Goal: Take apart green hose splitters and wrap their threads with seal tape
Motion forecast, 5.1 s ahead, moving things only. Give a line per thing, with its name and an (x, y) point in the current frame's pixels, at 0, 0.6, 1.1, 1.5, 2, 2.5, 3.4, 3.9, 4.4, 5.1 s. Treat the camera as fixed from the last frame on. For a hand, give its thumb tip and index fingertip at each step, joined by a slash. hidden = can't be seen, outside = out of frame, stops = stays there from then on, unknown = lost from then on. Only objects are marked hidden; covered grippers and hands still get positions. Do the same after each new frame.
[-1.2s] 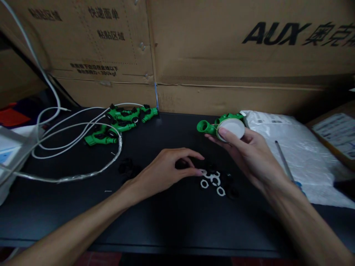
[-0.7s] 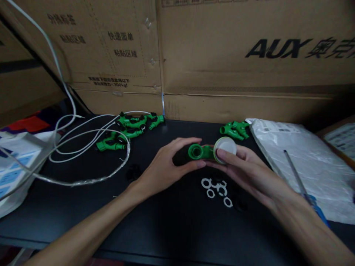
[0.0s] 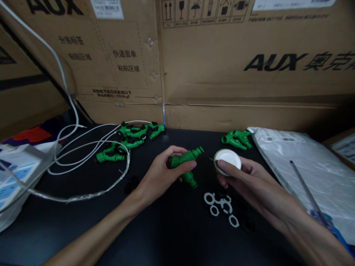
green Y hose splitter without handles: (186, 163) (190, 183) (191, 194) (192, 196) (192, 200) (192, 202) (194, 216) (194, 213) (180, 185) (193, 175)
round white jar lid: (227, 162) (227, 169) (230, 172) (229, 173) (231, 174) (231, 176) (224, 181) (222, 180) (224, 181) (232, 166)
left hand: (198, 162)/(190, 155) (204, 166)/(202, 160) (203, 166)/(207, 168) (205, 170)/(208, 169) (205, 174)/(203, 174) (206, 174)/(206, 175) (200, 174)/(208, 176) (201, 170)/(209, 175) (182, 149)/(188, 159) (181, 145)/(183, 158)
right hand: (215, 168)/(216, 168) (209, 174)/(213, 175) (210, 179)/(215, 182) (208, 179)/(217, 185) (209, 181)/(219, 188) (207, 179)/(217, 189) (204, 179)/(208, 193) (203, 177)/(209, 194) (206, 181)/(198, 178) (223, 160)/(219, 166)

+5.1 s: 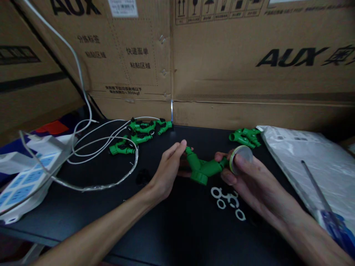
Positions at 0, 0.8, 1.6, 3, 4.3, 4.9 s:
green Y hose splitter without handles: (202, 168) (225, 163) (225, 154) (201, 185) (206, 194) (205, 192)
round white jar lid: (241, 160) (263, 150) (268, 146) (234, 170) (236, 174) (236, 174)
left hand: (190, 140)/(191, 152) (201, 152)/(200, 166) (191, 146)/(196, 139) (212, 162)/(211, 162) (212, 164)/(213, 162) (212, 162)/(219, 161)
right hand: (232, 154)/(228, 160) (253, 140)/(256, 147) (267, 137)/(258, 142) (214, 173)/(217, 177) (214, 171)/(219, 183) (215, 168)/(219, 182)

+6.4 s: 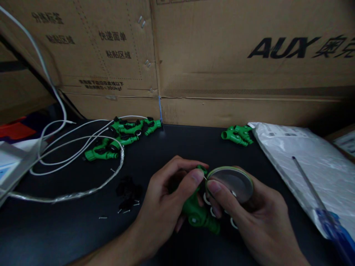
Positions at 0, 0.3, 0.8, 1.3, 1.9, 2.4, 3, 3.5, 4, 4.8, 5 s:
green Y hose splitter without handles: (194, 210) (189, 199) (176, 177) (190, 176) (199, 171) (205, 165) (198, 167) (190, 184) (189, 176) (219, 141) (226, 139)
round white jar lid: (230, 185) (225, 184) (209, 186) (231, 171) (249, 163) (250, 159) (247, 166) (315, 216) (291, 215) (280, 214) (280, 215)
left hand: (203, 167)/(207, 171) (193, 157)/(198, 164) (173, 140)/(175, 154) (181, 143)/(181, 152) (203, 178)/(197, 173) (216, 199)/(214, 196) (197, 141)/(205, 152) (182, 171)/(194, 168) (190, 158)/(185, 153) (223, 148)/(221, 134) (230, 145)/(225, 128)
right hand: (204, 182)/(205, 193) (201, 181)/(203, 193) (190, 193)/(185, 197) (231, 173)/(222, 174) (258, 166)/(238, 167) (257, 161)/(245, 163) (254, 173)/(231, 171) (309, 213)/(296, 220) (288, 207)/(279, 200) (288, 212)/(272, 198) (290, 212)/(277, 196)

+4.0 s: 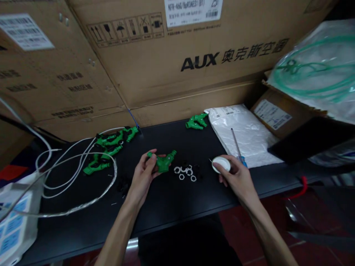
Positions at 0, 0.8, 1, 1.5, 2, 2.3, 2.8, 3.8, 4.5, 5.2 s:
green Y hose splitter without handles: (163, 163) (184, 131) (188, 129) stops
green Y hose splitter with black handles: (131, 133) (131, 133) (131, 133) (131, 133) (131, 133) (131, 133) (131, 133) (135, 138) (187, 175) (164, 198)
left hand: (156, 153)/(157, 149) (185, 136)/(183, 126) (187, 134)/(184, 122) (167, 195)/(171, 187) (129, 201)/(117, 183) (114, 181)/(110, 168) (117, 179)/(124, 168) (141, 199)/(138, 175) (136, 186)/(139, 180) (121, 180)/(129, 170)
right hand: (212, 162)/(216, 159) (214, 164)/(213, 159) (217, 164)/(216, 157) (217, 177)/(215, 165) (224, 195)/(220, 186) (217, 201)/(212, 191) (177, 168)/(170, 166) (136, 140)/(135, 133) (196, 182)/(196, 170) (175, 206)/(171, 195)

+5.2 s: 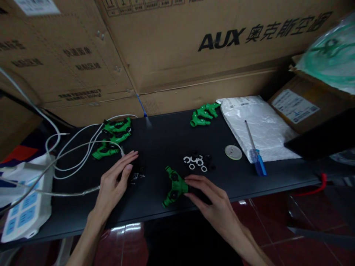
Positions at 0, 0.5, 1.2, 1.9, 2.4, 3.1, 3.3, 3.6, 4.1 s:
green Y hose splitter with black handles: (176, 186) (173, 181) (172, 182) (175, 176) (175, 174) (173, 176) (173, 176) (174, 175) (177, 176)
blue-handled screwdriver: (255, 151) (255, 151) (255, 151) (274, 145) (253, 124) (192, 135) (180, 146) (184, 145) (179, 145)
left hand: (131, 166)/(138, 157) (180, 191)/(179, 173) (178, 187)/(177, 166) (181, 176)/(183, 166) (180, 175)/(183, 168) (181, 177)/(182, 171) (181, 177)/(183, 170) (181, 177)/(182, 171) (179, 177)/(184, 167)
right hand: (187, 195)/(184, 184) (187, 174)/(178, 162) (252, 159)/(255, 154) (284, 153)/(287, 152) (255, 58)/(259, 77) (178, 86)/(175, 119) (129, 134)/(151, 143) (159, 113)/(172, 126) (159, 121)/(157, 123)

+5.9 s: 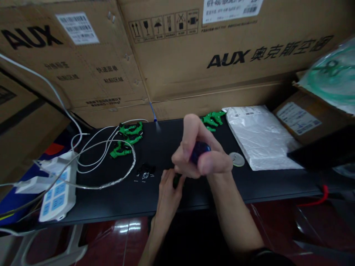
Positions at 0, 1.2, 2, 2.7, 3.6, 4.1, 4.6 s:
blue-handled screwdriver: (197, 154) (189, 146) (187, 163) (180, 147) (174, 146) (176, 140) (173, 145)
right hand: (189, 174)/(187, 157) (201, 125)/(183, 157) (209, 157)/(178, 164) (184, 125)/(170, 144) (176, 128)/(162, 140) (163, 148)/(157, 131) (138, 159)/(147, 141)

